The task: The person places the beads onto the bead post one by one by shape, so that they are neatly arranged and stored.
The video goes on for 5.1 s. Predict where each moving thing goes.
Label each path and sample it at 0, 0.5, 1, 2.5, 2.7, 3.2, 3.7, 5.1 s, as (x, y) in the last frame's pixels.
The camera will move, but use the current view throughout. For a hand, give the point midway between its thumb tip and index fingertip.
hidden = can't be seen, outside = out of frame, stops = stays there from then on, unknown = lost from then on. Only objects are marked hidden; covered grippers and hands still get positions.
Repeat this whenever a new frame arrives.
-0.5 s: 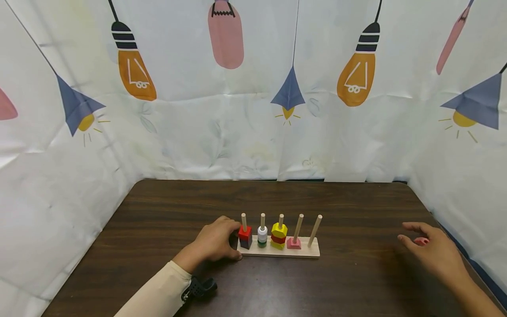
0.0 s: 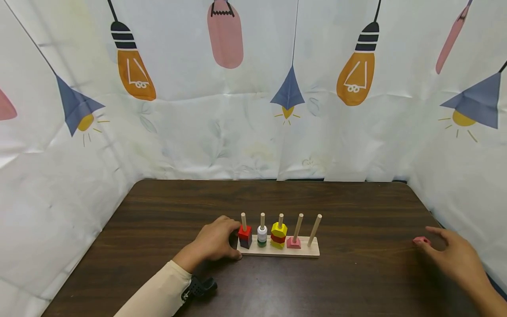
pink wooden bead: (421, 242) (421, 242) (404, 237) (343, 216) (338, 214) (324, 209) (311, 210) (297, 228)
right hand: (420, 234) (419, 241) (399, 236) (341, 220) (335, 217) (321, 213) (308, 214) (293, 225)

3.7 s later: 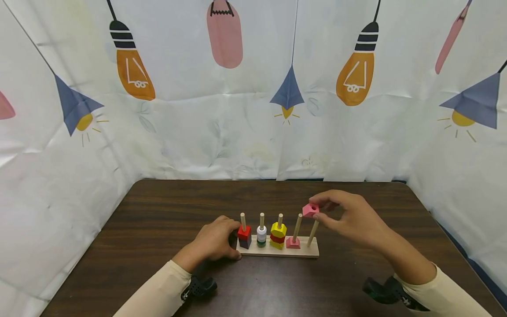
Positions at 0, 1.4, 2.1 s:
pink wooden bead: (311, 210) (296, 228) hidden
right hand: (307, 215) (293, 225) unknown

